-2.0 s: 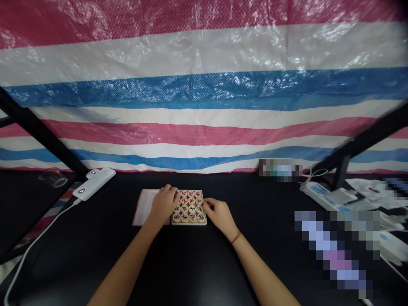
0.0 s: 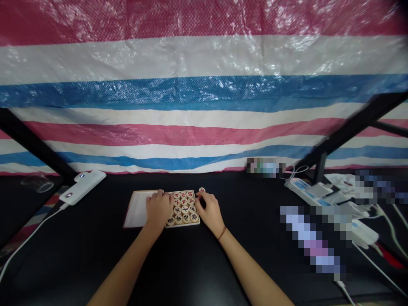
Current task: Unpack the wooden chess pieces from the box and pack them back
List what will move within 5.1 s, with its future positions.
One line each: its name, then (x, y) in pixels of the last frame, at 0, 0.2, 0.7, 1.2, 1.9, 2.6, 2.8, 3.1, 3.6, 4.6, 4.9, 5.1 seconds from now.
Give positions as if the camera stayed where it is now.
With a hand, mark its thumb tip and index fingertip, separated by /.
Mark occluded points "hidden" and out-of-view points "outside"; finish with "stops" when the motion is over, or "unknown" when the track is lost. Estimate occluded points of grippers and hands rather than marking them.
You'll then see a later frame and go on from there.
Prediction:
round wooden piece, red character: hidden hidden (187, 199) (203, 189) (200, 186) stops
round wooden piece, red character: hidden hidden hidden hidden hidden hidden hidden (191, 196) (208, 188) stops
round wooden piece, red character: hidden hidden hidden hidden hidden hidden hidden (185, 194) (181, 192) (209, 186) stops
left hand: (170, 195)/(168, 199) (170, 195)/(169, 197) (181, 197)/(183, 196) (176, 196)/(178, 195) (171, 194)/(171, 197) (177, 196)/(176, 198) (178, 194)/(177, 192) (183, 196)/(183, 193) (180, 194)/(180, 189) (201, 188)/(200, 187) stops
right hand: (198, 200)/(195, 196) (198, 200)/(194, 197) (187, 207)/(184, 197) (203, 192)/(202, 189) (200, 190)/(198, 187) (195, 194)/(192, 197) (193, 195)/(194, 189) (192, 197)/(190, 189) (202, 193)/(202, 182) (209, 190)/(207, 186) stops

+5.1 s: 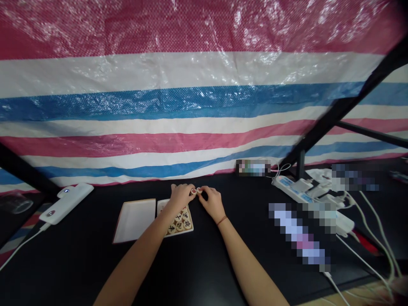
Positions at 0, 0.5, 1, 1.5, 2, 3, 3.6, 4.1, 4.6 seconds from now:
round wooden piece, red character: hidden hidden hidden (175, 196) (184, 203) (205, 191) stops
round wooden piece, red character: hidden hidden hidden hidden hidden hidden hidden (187, 202) (211, 190)
round wooden piece, red character: hidden hidden hidden hidden hidden hidden hidden (184, 198) (172, 195)
left hand: (195, 193)/(195, 191) (169, 196)/(166, 204) (176, 200)/(175, 204) (176, 197)/(173, 193) (182, 207)/(185, 199) (175, 205)/(179, 201) (184, 200)/(182, 205) (184, 200)/(183, 199) (172, 197)/(171, 191)
right hand: (201, 194)/(199, 191) (193, 200)/(189, 197) (192, 202)/(188, 199) (206, 191)/(205, 183) (189, 204)/(191, 197) (205, 192)/(205, 190) (191, 201)/(187, 199) (186, 204)/(185, 199) (213, 190)/(215, 188)

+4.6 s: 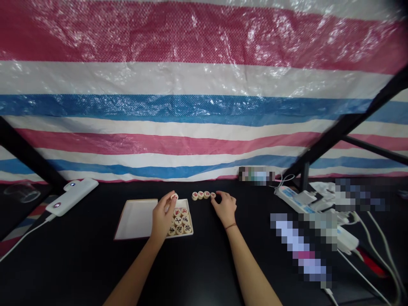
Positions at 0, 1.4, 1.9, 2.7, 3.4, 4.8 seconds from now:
round wooden piece, red character: (175, 196) (212, 194) stops
round wooden piece, red character: hidden hidden hidden hidden (178, 207) (199, 206)
round wooden piece, red character: hidden hidden hidden hidden (174, 205) (199, 205)
left hand: (175, 199)/(174, 193) (174, 203)/(170, 219) (167, 204)/(168, 207) (165, 210)/(165, 211) (176, 205)/(175, 202) (162, 205)/(164, 206)
right hand: (215, 196)/(217, 194) (214, 198)/(212, 195) (200, 201)/(195, 197) (192, 207)/(186, 208) (186, 210)/(183, 199) (199, 208)/(199, 205)

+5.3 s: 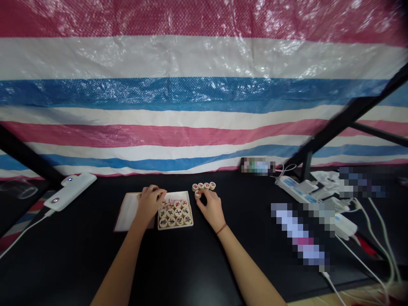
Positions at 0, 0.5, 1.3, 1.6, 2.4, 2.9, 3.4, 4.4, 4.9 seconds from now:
left hand: (163, 193)/(165, 193) (163, 201)/(164, 202) (166, 200)/(169, 200) (167, 201)/(168, 202) (165, 200)/(167, 203) (166, 200)/(166, 202) (171, 202)/(171, 205) (165, 199)/(165, 200) (173, 199)/(171, 200)
right hand: (199, 197)/(199, 195) (191, 203)/(186, 200) (181, 205)/(174, 198) (181, 205)/(176, 204) (181, 204)/(176, 201) (179, 206)/(176, 202) (180, 206)/(177, 203) (211, 196)/(209, 188) (197, 200)/(195, 194)

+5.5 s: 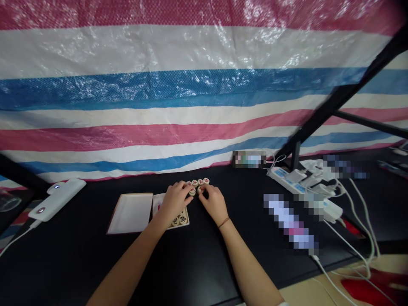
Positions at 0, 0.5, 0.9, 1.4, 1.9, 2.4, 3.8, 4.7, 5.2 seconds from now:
round wooden piece, red character: hidden hidden hidden hidden (185, 196) (205, 190) hidden hidden hidden
round wooden piece, red character: hidden hidden hidden hidden (177, 197) (179, 198) (204, 189) stops
left hand: (190, 196)/(193, 189) (190, 193)/(194, 190) (183, 188)/(184, 188) (174, 202)/(173, 205) (177, 199)/(176, 197) (179, 203)/(178, 194) (166, 205)/(165, 216) (179, 202)/(181, 203) (181, 202)/(183, 202)
right hand: (203, 191)/(202, 191) (201, 193)/(199, 192) (200, 192)/(198, 190) (189, 200)/(182, 199) (188, 200)/(184, 192) (206, 192)/(205, 192) (206, 193)/(206, 191) (189, 203)/(185, 198) (188, 203)/(183, 201)

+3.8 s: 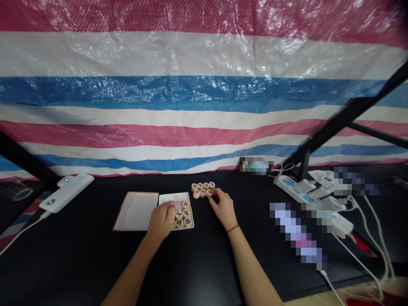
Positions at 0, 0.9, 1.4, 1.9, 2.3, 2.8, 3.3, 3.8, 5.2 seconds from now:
round wooden piece, red character: hidden hidden (187, 204) (191, 203) (217, 194) (217, 195) hidden hidden hidden
round wooden piece, red character: (186, 204) (186, 202) (186, 201) (187, 197) (182, 195) (190, 205) (217, 193) (215, 192) (213, 192)
left hand: (172, 206)/(171, 217) (185, 204)/(186, 205) (187, 204)/(188, 204) (189, 201)/(186, 200) (184, 196)/(180, 190) (186, 202)/(185, 200) (164, 195)/(166, 196) (164, 194)/(164, 194) (163, 214)/(167, 213)
right hand: (211, 197)/(211, 195) (195, 205)/(190, 201) (193, 205)/(188, 202) (192, 207)/(189, 200) (219, 196)/(219, 190) (191, 208)/(188, 202) (217, 197)/(216, 194) (216, 196)/(216, 192) (169, 227)/(166, 210)

